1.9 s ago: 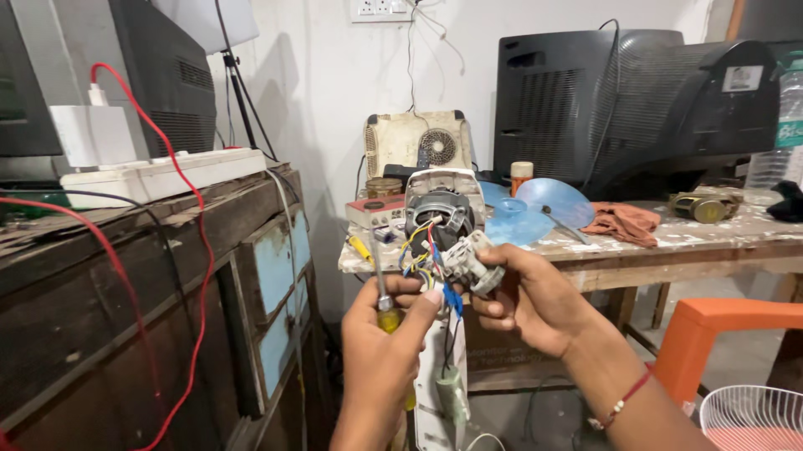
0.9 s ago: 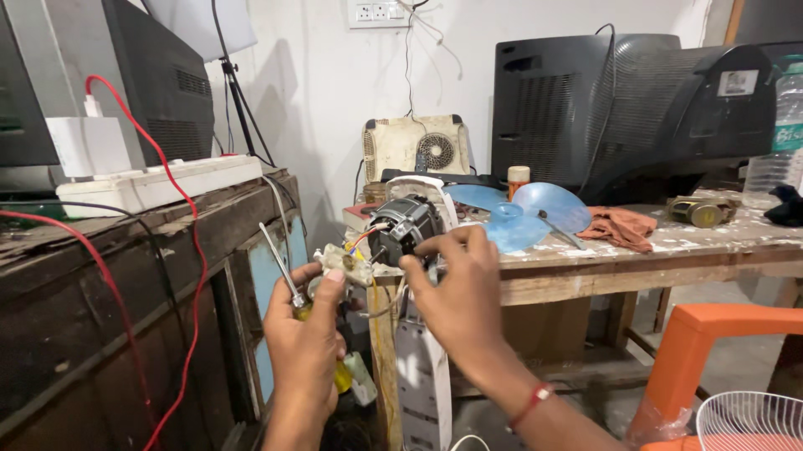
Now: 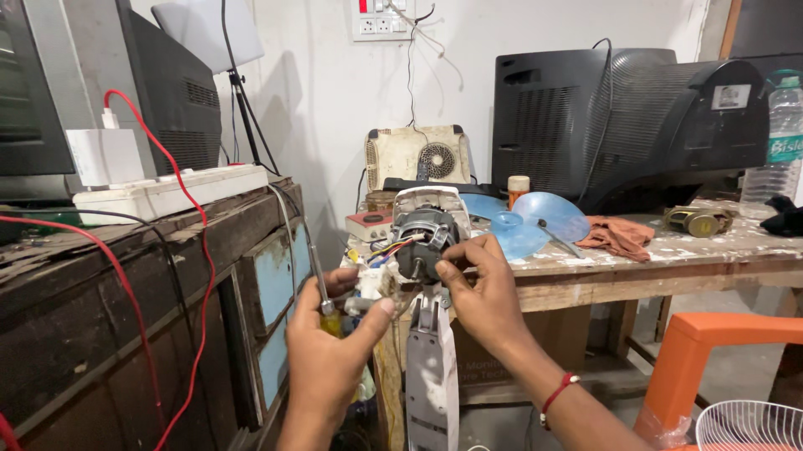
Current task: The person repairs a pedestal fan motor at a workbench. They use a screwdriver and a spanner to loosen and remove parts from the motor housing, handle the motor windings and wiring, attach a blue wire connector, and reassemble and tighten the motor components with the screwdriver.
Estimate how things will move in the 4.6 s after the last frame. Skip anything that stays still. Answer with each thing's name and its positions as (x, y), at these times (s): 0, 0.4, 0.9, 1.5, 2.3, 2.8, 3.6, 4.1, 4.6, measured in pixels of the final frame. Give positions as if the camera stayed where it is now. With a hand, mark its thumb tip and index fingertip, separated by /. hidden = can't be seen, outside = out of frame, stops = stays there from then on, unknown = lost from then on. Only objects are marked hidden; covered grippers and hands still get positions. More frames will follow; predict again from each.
yellow-handled screwdriver: (330, 319) (330, 340) (331, 354) (329, 358) (311, 381) (498, 304) (652, 241) (645, 244) (659, 246)
white plastic fan gearbox: (375, 281) (382, 300) (370, 306) (367, 293) (372, 302) stops
gray toothbrush: (560, 239) (560, 239) (560, 239) (560, 239) (560, 239) (560, 239) (561, 230) (555, 226) (579, 87)
left hand: (387, 302)/(357, 277) (377, 320)/(355, 291) (358, 327)/(351, 316) (355, 316)/(348, 316) (294, 361)/(323, 331) (487, 260)/(506, 258) (572, 247)/(553, 245) (564, 241)/(548, 245) (589, 107)/(566, 129)
right hand: (439, 266)/(446, 260) (439, 268)/(445, 258) (393, 317)/(396, 286) (393, 308)/(391, 279) (431, 316)/(426, 298) (538, 300)/(517, 302) (664, 234)/(666, 224) (645, 230)/(654, 218) (619, 88)/(592, 108)

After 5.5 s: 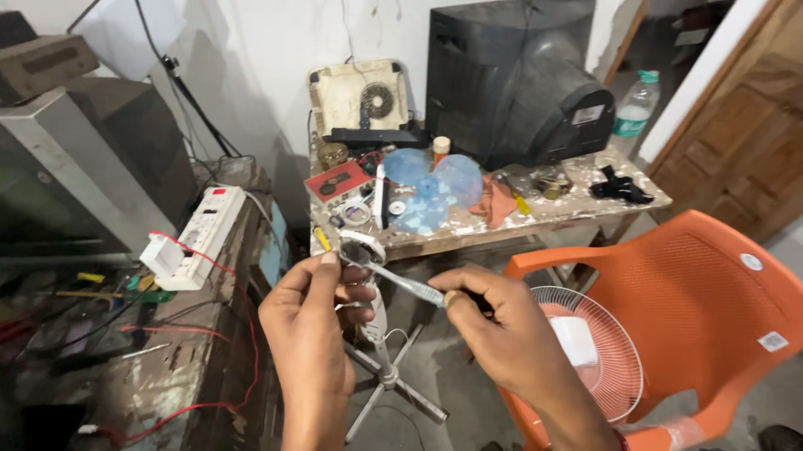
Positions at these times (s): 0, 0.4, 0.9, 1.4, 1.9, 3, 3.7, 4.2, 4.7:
gray toothbrush: (412, 287) (421, 298) (391, 313) (397, 320) (379, 323) (360, 305) (351, 307) (353, 296) (356, 299)
left hand: (327, 255)/(349, 263) (343, 259)/(365, 283) (352, 303)/(354, 289) (351, 333)/(346, 324) (347, 317)/(315, 299) (344, 307)/(331, 297) (346, 311)/(328, 297) (337, 309)/(328, 298) (339, 311)/(329, 298)
right hand: (449, 298)/(431, 290) (443, 312)/(440, 300) (416, 323)/(416, 344) (410, 334)/(414, 329) (385, 333)/(383, 328) (363, 316)/(365, 306) (359, 312)/(362, 308) (363, 299)/(368, 296) (363, 301)/(368, 296)

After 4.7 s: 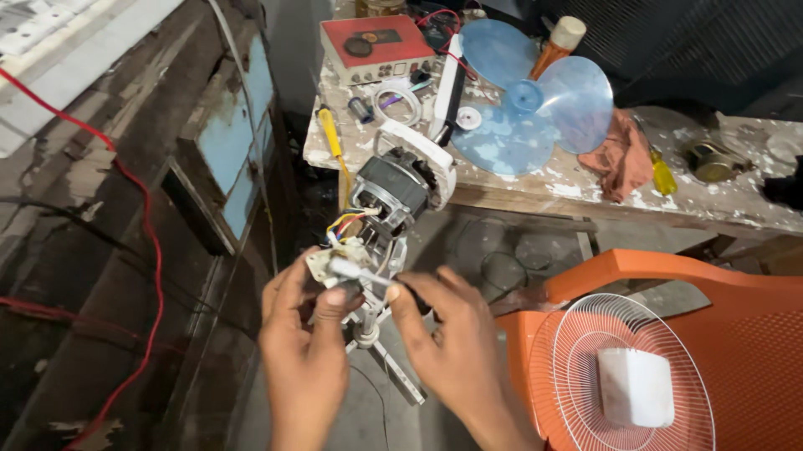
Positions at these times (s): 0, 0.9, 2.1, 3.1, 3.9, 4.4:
white plastic fan gearbox: (336, 264) (325, 261) (304, 225) (305, 234) (283, 228) (284, 217)
gray toothbrush: (379, 281) (375, 270) (354, 262) (356, 273) (359, 264) (353, 260)
left hand: (334, 289)/(320, 253) (333, 293)/(318, 254) (311, 256)/(313, 216) (322, 264)/(324, 222) (313, 251)/(297, 203) (315, 241)/(303, 194)
right hand: (392, 287)/(401, 274) (387, 288)/(398, 271) (357, 277)/(371, 271) (359, 298)/(368, 290) (357, 290)/(371, 274) (351, 286)/(361, 271)

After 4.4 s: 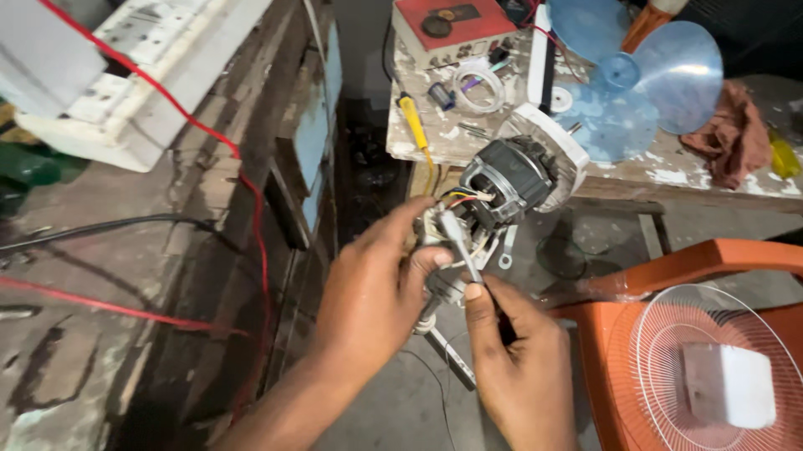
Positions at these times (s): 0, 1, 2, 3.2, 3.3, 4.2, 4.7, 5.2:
white plastic fan gearbox: (442, 231) (438, 224) (430, 232) (436, 236) (438, 240) (424, 239) (412, 245) (410, 244)
gray toothbrush: (469, 263) (461, 261) (451, 269) (470, 273) (467, 274) (458, 268) (445, 277) (449, 264)
left hand: (444, 247)/(428, 197) (429, 245)/(416, 196) (418, 256)/(408, 206) (436, 260)/(420, 202) (433, 274)/(417, 206) (415, 273)/(399, 222) (405, 281)/(388, 227) (402, 275)/(385, 227)
right hand: (473, 292)/(475, 274) (468, 285)/(466, 271) (463, 293)/(460, 278) (478, 292)/(479, 277) (477, 298)/(478, 282) (469, 295)/(474, 281) (457, 303)/(463, 288) (459, 285)/(464, 270)

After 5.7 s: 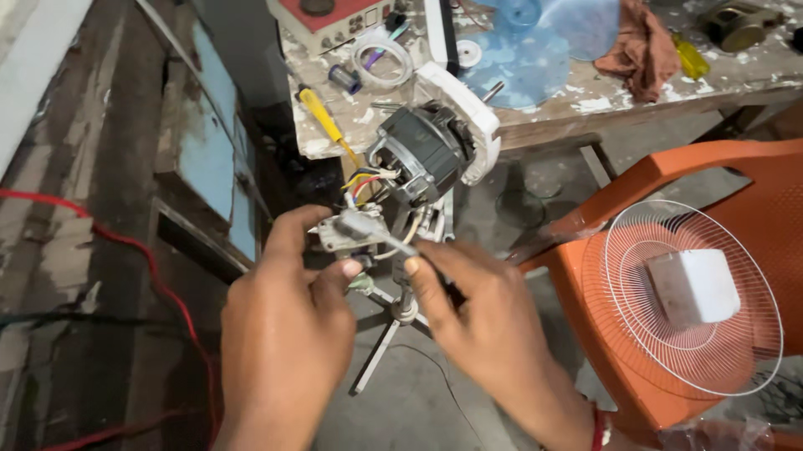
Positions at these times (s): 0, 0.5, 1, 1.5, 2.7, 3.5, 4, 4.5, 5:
white plastic fan gearbox: (346, 233) (356, 232) (357, 233) (364, 232) (365, 230) (356, 231) (363, 237) stops
gray toothbrush: (398, 246) (400, 240) (409, 240) (395, 256) (394, 254) (406, 253) (421, 249) (421, 242) (426, 253)
left hand: (340, 268)/(319, 214) (347, 265)/(322, 209) (349, 267)/(329, 212) (358, 264)/(334, 218) (356, 261)/(329, 213) (345, 263)/(322, 213) (354, 263)/(330, 215) (357, 261)/(328, 213) (355, 269)/(334, 219)
right hand: (413, 264)/(416, 248) (412, 253)/(418, 237) (421, 260)/(425, 245) (416, 273)/(419, 251) (412, 267)/(415, 249) (423, 270)/(427, 254) (431, 264)/(433, 246) (431, 257)/(439, 241) (437, 272)/(442, 255)

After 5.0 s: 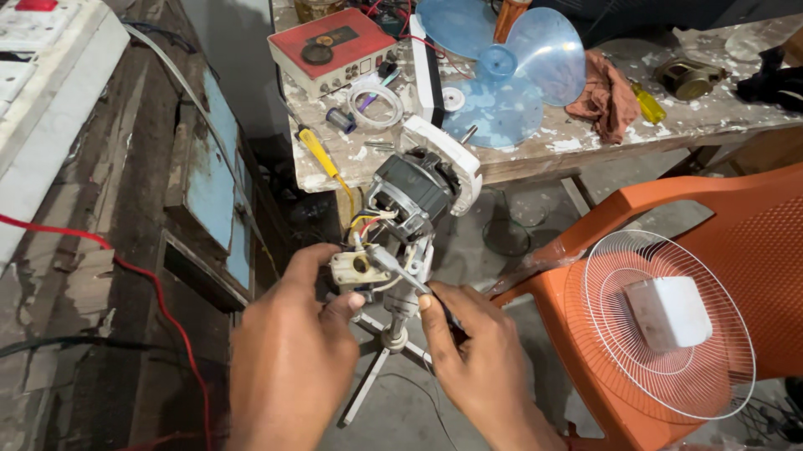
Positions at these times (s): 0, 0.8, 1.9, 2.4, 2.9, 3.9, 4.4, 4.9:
gray toothbrush: (414, 282) (426, 269) (401, 280) (393, 281) (384, 294) (384, 283) stops
right hand: (424, 299)/(428, 284) (439, 287)/(440, 274) (416, 293)/(420, 273) (411, 299)/(414, 279) (403, 304)/(406, 283) (407, 300)/(407, 283) (402, 289)/(403, 276) (402, 288)/(405, 275)

